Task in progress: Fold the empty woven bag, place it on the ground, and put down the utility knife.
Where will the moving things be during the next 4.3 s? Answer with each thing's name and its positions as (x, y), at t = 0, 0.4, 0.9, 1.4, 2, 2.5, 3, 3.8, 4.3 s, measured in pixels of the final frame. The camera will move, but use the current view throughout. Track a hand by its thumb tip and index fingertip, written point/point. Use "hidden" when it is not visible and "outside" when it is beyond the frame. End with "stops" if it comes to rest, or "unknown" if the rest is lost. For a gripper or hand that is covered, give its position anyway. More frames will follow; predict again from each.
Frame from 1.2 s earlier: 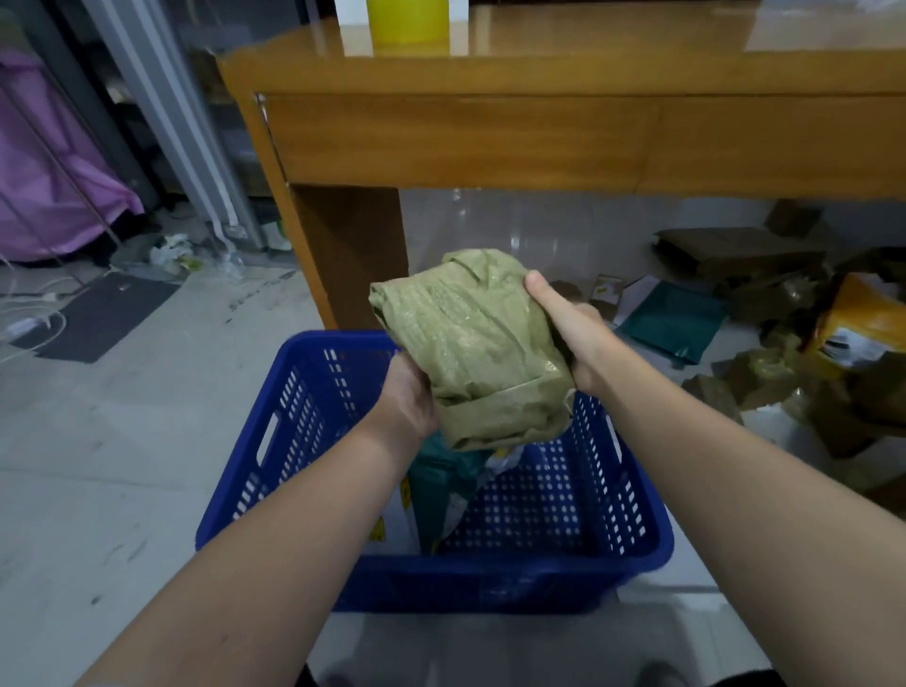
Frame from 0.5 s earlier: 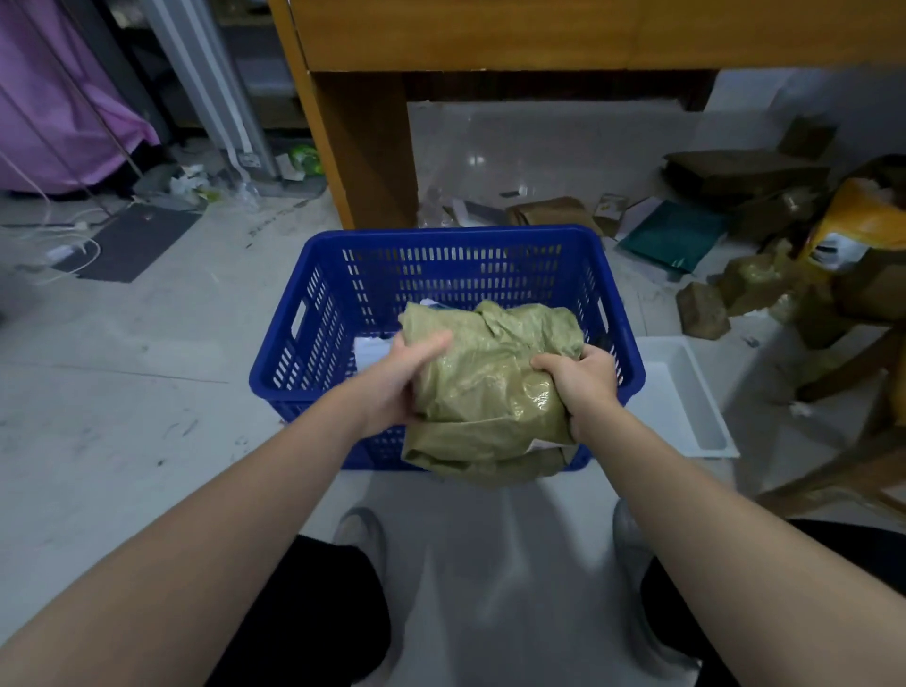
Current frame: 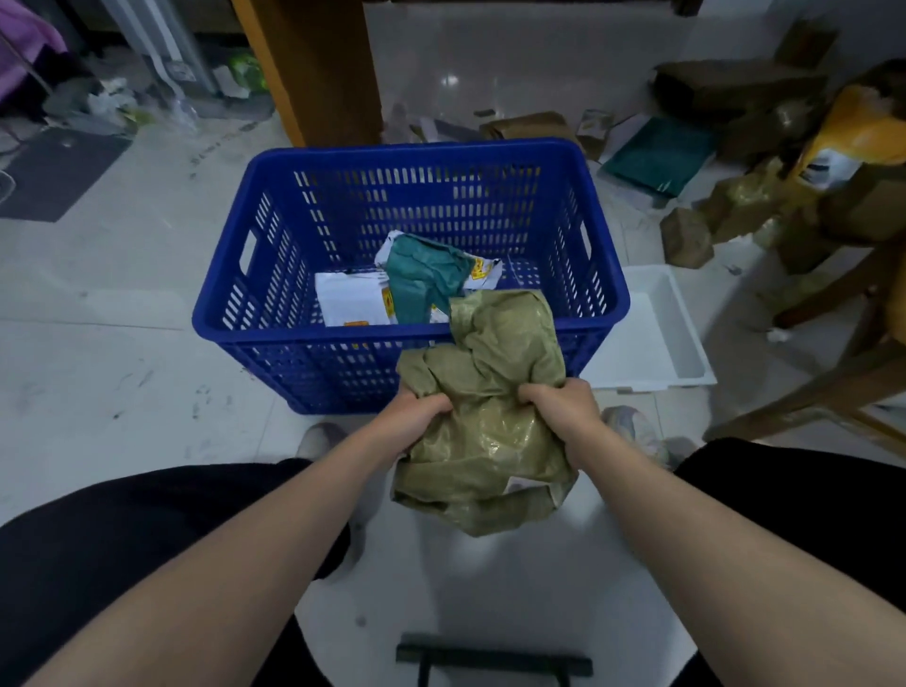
olive-green woven bag: (484, 414) (482, 408) (481, 463) (468, 479) (465, 474) (467, 465) (465, 456) (465, 456) hidden
black utility knife: hidden hidden hidden (533, 425) hidden hidden (560, 276) (674, 233) (636, 304)
left hand: (454, 402)/(437, 380) (458, 362)/(445, 352) (450, 437)/(455, 436) (441, 419)/(439, 410) (432, 401)/(413, 424) (445, 374)/(434, 398) (546, 262)/(556, 278) (655, 205)/(666, 199) (626, 272)/(631, 275)
right hand: (515, 390)/(529, 386) (497, 363)/(515, 371) (496, 436)/(517, 440) (496, 426)/(497, 443) (489, 394)/(507, 408) (502, 384)/(501, 397) (565, 297)/(574, 291) (678, 226)/(666, 229) (643, 300)/(633, 305)

